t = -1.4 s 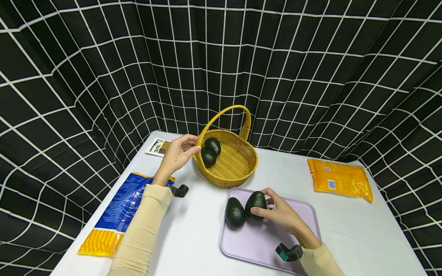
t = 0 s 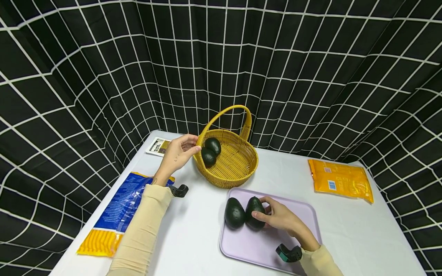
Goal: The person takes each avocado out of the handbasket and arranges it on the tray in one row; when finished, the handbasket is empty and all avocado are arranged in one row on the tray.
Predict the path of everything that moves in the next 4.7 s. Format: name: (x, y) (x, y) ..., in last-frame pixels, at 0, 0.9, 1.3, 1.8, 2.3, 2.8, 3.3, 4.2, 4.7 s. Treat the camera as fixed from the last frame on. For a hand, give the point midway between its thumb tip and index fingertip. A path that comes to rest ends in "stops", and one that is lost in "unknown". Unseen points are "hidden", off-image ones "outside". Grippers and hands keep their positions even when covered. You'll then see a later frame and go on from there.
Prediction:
right hand: (259, 210) (262, 212) (263, 214) (265, 213) (265, 216) (265, 215) (268, 214) (265, 217) (269, 216)

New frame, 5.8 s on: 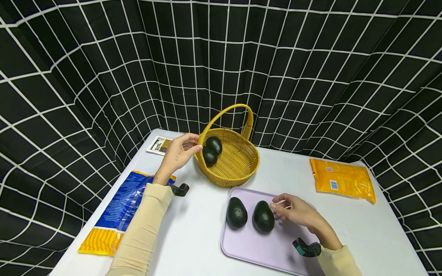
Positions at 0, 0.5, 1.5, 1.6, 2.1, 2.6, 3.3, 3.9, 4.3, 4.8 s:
right hand: (276, 205) (269, 185) (236, 155) (234, 154) (227, 150) (222, 150) (213, 149) (209, 151) stops

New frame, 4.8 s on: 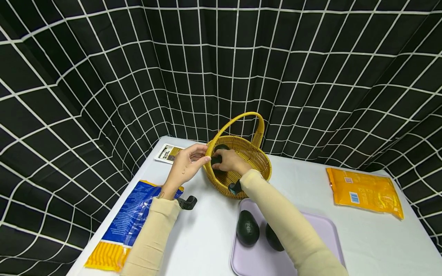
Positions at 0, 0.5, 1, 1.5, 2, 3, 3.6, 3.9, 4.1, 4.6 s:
dark green avocado: (218, 163) (217, 162) (217, 162) (217, 162) (218, 162) (226, 157) (240, 158) (247, 158) (251, 160) (266, 166)
right hand: (217, 161) (216, 163) (217, 164) (218, 165) (220, 165) (230, 156) (245, 156) (253, 157) (257, 159) (273, 164)

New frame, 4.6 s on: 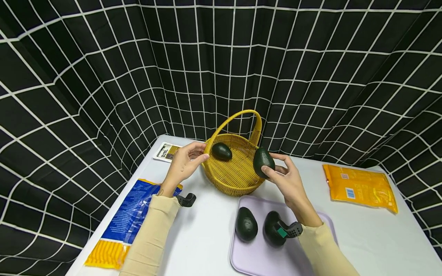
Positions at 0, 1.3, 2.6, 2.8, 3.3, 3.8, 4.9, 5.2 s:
dark green avocado: (264, 163) (291, 193) (298, 228) (297, 230) (296, 232) (292, 233) stops
right hand: (270, 161) (298, 191) (304, 226) (303, 227) (300, 229) (298, 229) (303, 226) (303, 220)

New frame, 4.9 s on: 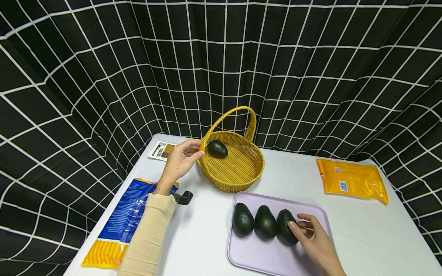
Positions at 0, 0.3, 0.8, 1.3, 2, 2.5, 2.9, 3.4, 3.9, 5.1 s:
right hand: (298, 220) (298, 214) (293, 192) (274, 170) (248, 156) (240, 149) (233, 149) (226, 147) stops

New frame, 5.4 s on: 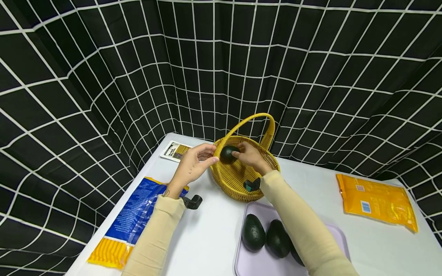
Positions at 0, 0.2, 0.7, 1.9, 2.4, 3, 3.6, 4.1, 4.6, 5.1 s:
dark green avocado: (230, 154) (230, 154) (230, 154) (229, 155) (229, 155) (232, 156) (235, 153) (235, 152) (240, 154) (245, 158)
right hand: (240, 150) (241, 150) (238, 150) (235, 150) (235, 149) (237, 148) (239, 145) (239, 144) (244, 146) (249, 149)

